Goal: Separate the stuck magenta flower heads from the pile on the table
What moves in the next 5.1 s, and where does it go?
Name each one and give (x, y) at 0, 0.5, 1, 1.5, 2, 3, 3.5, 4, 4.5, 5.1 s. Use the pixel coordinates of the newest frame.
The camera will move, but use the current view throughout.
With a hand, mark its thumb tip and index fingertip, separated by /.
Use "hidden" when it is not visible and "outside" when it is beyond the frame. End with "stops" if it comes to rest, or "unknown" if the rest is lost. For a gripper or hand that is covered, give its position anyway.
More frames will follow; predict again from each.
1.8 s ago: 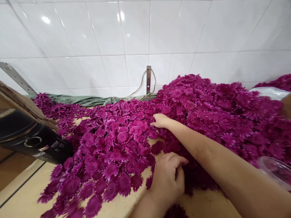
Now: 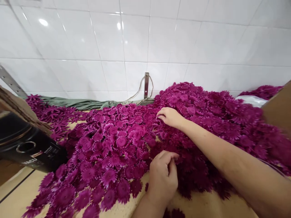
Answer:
stack of magenta flower heads: (159, 119) (180, 159) (193, 159) (204, 179) (215, 170) (214, 176) (240, 216) (210, 171) (232, 172) (224, 180)
left hand: (172, 160)/(180, 157) (183, 163)/(180, 160) (193, 157)/(192, 159) (182, 136)/(178, 137) (210, 167)/(211, 161) (212, 165)/(211, 167) (179, 137)/(177, 140) (217, 159)/(196, 172) (193, 149)/(189, 146) (219, 166)/(201, 173)
right hand: (159, 117)/(157, 118) (182, 151)/(190, 166) (194, 166)/(190, 166) (204, 174)/(202, 181) (224, 165)/(211, 173) (218, 185)/(219, 196) outside (211, 174)/(206, 178) (238, 175)/(230, 175) (226, 184)/(220, 184)

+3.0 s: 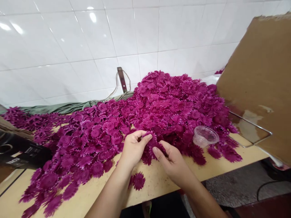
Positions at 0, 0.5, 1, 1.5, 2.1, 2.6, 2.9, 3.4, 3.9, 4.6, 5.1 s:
stack of magenta flower heads: (153, 143) (161, 163) (150, 140) (166, 138) (159, 144) (167, 142) (162, 139) (161, 142) (171, 138) (165, 137) (157, 128)
left hand: (153, 136)/(153, 138) (132, 120)/(132, 122) (151, 130)/(144, 143) (144, 127)/(144, 126) (157, 135)/(147, 144) (146, 128)/(143, 125) (159, 139)/(159, 142) (160, 134)/(150, 143) (149, 128)/(144, 139) (165, 136)/(166, 134) (149, 119)/(149, 126)
right hand: (153, 148)/(156, 156) (156, 165)/(156, 174) (150, 142)/(148, 146) (168, 138)/(166, 140) (158, 146)/(155, 147) (169, 139)/(165, 138) (167, 141)/(164, 141) (166, 141)/(163, 142) (170, 136)/(166, 136) (165, 128)/(164, 140) (158, 131)/(158, 135)

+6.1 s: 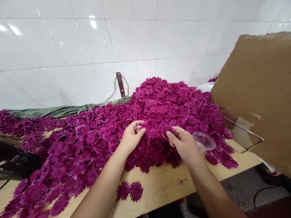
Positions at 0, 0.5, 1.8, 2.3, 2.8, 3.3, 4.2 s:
stack of magenta flower heads: (168, 132) (168, 136) (159, 130) (161, 150) (171, 149) (155, 135) (154, 133)
left hand: (146, 130)/(145, 124) (148, 127)/(144, 135) (158, 127)/(158, 128) (140, 112)/(139, 116) (149, 125)/(144, 132) (159, 128)/(146, 137) (152, 130)/(157, 130)
right hand: (165, 131)/(166, 134) (167, 127)/(172, 139) (160, 125)/(166, 135) (159, 146)/(164, 156) (166, 141)/(168, 150) (154, 132)/(158, 140) (155, 128)/(160, 135)

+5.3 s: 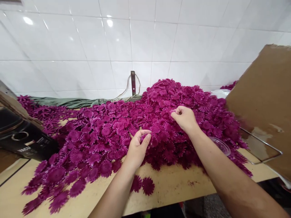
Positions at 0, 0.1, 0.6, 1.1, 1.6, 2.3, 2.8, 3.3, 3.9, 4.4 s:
small clump of magenta flower heads: hidden hidden (162, 115) (155, 117) (140, 136) (138, 140) (138, 137) (141, 140) (140, 139) (139, 142)
left hand: (153, 135)/(152, 133) (154, 136)/(152, 132) (146, 132)/(145, 142) (146, 136)/(145, 142) (144, 135)/(143, 141) (145, 137)/(144, 141) (142, 132)/(141, 142) (147, 136)/(148, 139) (146, 134)/(141, 144) (144, 136)/(140, 144)
right hand: (172, 114)/(177, 116) (170, 113)/(174, 114) (158, 120)/(158, 114) (159, 114)/(159, 118) (139, 138)/(138, 134) (170, 106)/(171, 103) (145, 132)/(146, 136) (168, 111)/(167, 106) (151, 127)/(152, 131) (176, 102)/(175, 102)

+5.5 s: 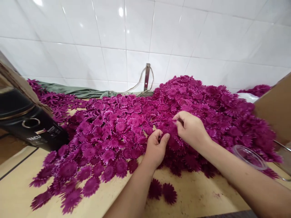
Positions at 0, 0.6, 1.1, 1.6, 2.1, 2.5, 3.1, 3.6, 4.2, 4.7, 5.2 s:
small clump of magenta flower heads: (162, 136) (164, 137) (166, 139) (171, 143) (172, 142) (171, 145) (169, 147) (171, 145) (177, 146) (170, 147) (174, 146)
left hand: (171, 135)/(163, 143) (169, 134)/(162, 144) (175, 135)/(167, 144) (177, 143)/(176, 143) (179, 139)/(173, 149) (183, 141)/(171, 152) (172, 137)/(165, 151) (175, 136)/(170, 148) (179, 141)/(169, 151) (181, 144)/(174, 151) (177, 147)/(180, 145)
right hand: (184, 118)/(180, 118) (168, 139)/(168, 136) (177, 125)/(180, 129) (210, 108)/(213, 99) (173, 142)/(171, 144) (208, 118)/(207, 113) (211, 118)/(211, 119) (170, 149)/(171, 147) (178, 148)/(179, 145) (218, 120)/(219, 119) (154, 122)/(152, 120)

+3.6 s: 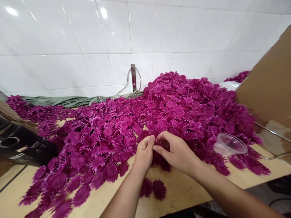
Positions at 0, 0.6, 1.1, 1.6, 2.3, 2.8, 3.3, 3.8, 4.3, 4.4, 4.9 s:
small clump of magenta flower heads: (156, 144) (161, 144) (155, 145) (160, 144) (152, 137) (161, 141) (160, 140) (157, 141) (157, 141) (159, 141) (157, 143)
left hand: (157, 135)/(156, 146) (162, 138)/(155, 149) (165, 141)/(160, 149) (163, 145)/(166, 142) (150, 131)/(157, 138) (166, 141)/(160, 149) (160, 139)/(160, 143) (159, 138)/(154, 147) (159, 135)/(156, 147) (163, 138)/(160, 147) (161, 141)/(159, 146)
right hand: (155, 148)/(157, 145) (162, 146)/(164, 142) (200, 113)/(201, 111) (144, 122)/(142, 121) (158, 133)/(159, 140) (162, 145)/(162, 134) (169, 132)/(162, 131) (161, 139)/(160, 133) (158, 142)/(153, 140) (162, 137)/(158, 141) (208, 113)/(206, 110)

